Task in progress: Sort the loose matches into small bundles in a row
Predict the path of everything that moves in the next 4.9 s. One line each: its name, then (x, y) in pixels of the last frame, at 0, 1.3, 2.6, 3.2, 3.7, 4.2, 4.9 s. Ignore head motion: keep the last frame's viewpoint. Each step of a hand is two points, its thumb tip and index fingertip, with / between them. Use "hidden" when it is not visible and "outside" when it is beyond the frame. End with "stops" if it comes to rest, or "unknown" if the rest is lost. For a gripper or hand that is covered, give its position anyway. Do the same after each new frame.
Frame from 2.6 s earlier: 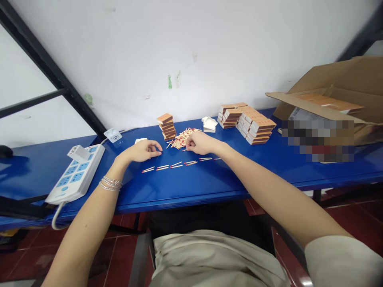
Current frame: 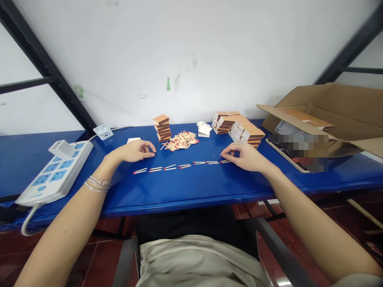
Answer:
red-tipped wooden match: hidden (141, 155) (141, 168) stops
red-tipped wooden match: hidden hidden (157, 158) (155, 166) stops
red-tipped wooden match: hidden hidden hidden hidden hidden (172, 144) (169, 165)
left hand: (156, 156)/(155, 154) (148, 153)/(149, 151) (145, 167)/(144, 170) (153, 161)/(146, 161) stops
right hand: (224, 155)/(222, 157) (146, 153)/(143, 152) (164, 158)/(160, 160) (182, 144)/(177, 144) (169, 146)/(173, 145) (174, 144)/(174, 142) (175, 164)/(174, 163)

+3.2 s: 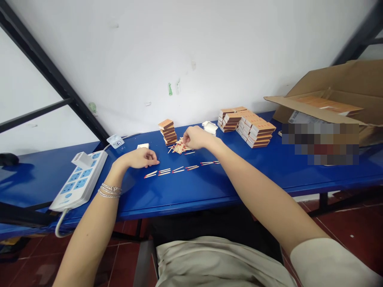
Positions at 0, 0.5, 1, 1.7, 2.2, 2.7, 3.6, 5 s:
red-tipped wooden match: hidden hidden (179, 146) (178, 167) stops
red-tipped wooden match: hidden hidden hidden hidden (185, 148) (190, 166) stops
red-tipped wooden match: hidden hidden hidden hidden hidden hidden (176, 138) (207, 161)
right hand: (188, 146)/(184, 146) (176, 149)/(180, 147) (181, 147)/(180, 144) (184, 166)/(182, 165) (194, 154)/(189, 151) (191, 164)/(188, 163) (178, 142)/(175, 138) (201, 157)/(199, 158)

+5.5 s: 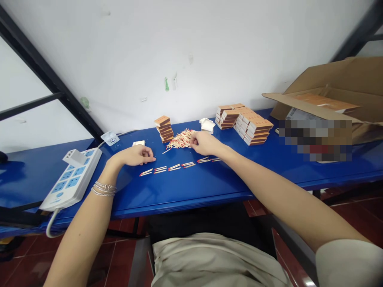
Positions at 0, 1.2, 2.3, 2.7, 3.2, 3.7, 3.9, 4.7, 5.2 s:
red-tipped wooden match: (191, 143) (216, 156) (216, 156) (216, 156) hidden hidden hidden hidden hidden
red-tipped wooden match: hidden (199, 139) (227, 153) (229, 152) (211, 154) (200, 154) (195, 151) (146, 172) (146, 172)
left hand: (157, 162)/(152, 162) (158, 162)/(152, 162) (157, 162)/(151, 162) (158, 161)/(151, 162) (157, 162)/(151, 162) (157, 162)/(151, 162) (157, 162)/(151, 162) (151, 153)/(149, 154) (152, 154)/(150, 154)
right hand: (193, 146)/(192, 148) (202, 142)/(202, 143) (231, 154)/(232, 154) (231, 153)/(233, 154) (216, 155)/(214, 157) (204, 154)/(204, 157) (198, 152)/(198, 155) (159, 158)/(153, 159) (168, 149)/(164, 151)

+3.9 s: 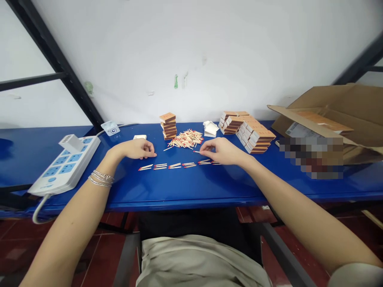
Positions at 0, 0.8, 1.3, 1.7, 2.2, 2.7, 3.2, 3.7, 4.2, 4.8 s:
red-tipped wooden match: (197, 151) (145, 166) stops
red-tipped wooden match: hidden hidden (164, 136) (160, 152) (159, 161) stops
red-tipped wooden match: hidden hidden hidden hidden hidden hidden (174, 141) (173, 161) stops
left hand: (157, 158)/(151, 157) (152, 148)/(150, 148) stops
right hand: (201, 153)/(200, 156) (160, 153)/(154, 155) (169, 146)/(166, 147) (159, 152)/(160, 151) (165, 161)/(162, 161) (177, 145)/(172, 143) (177, 141)/(175, 142) (182, 159)/(177, 160) (181, 144)/(180, 143) (178, 142)/(176, 142)

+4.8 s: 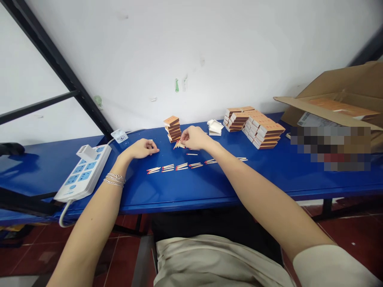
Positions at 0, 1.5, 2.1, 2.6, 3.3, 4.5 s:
red-tipped wooden match: (181, 143) (195, 163) stops
right hand: (183, 143)/(181, 144) (197, 160)/(194, 162) (202, 158)/(198, 156) (204, 157)/(199, 155) (202, 154)/(199, 153) (200, 150)/(198, 150)

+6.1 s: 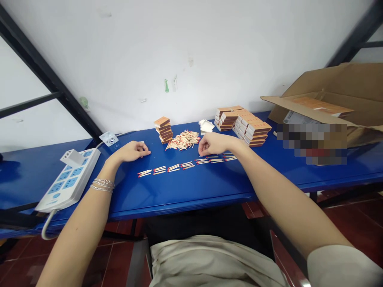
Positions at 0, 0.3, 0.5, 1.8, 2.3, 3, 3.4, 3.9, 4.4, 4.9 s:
red-tipped wooden match: hidden hidden (191, 144) (144, 171) stops
red-tipped wooden match: hidden hidden hidden hidden (173, 145) (158, 154) (156, 161) (158, 163) stops
left hand: (153, 154)/(148, 155) (153, 154)/(148, 155) (152, 155)/(148, 155) (152, 154)/(148, 155) (152, 154)/(147, 155) (152, 154)/(148, 155) (157, 155)/(157, 155) stops
right hand: (204, 156)/(201, 156) (200, 153)/(197, 152) (197, 150)/(190, 150) (175, 145)/(172, 144) (175, 145)/(175, 142) (167, 154)/(163, 156) (165, 162)/(161, 163) (163, 165)/(161, 165) (166, 164)/(162, 165) (169, 165)/(164, 166)

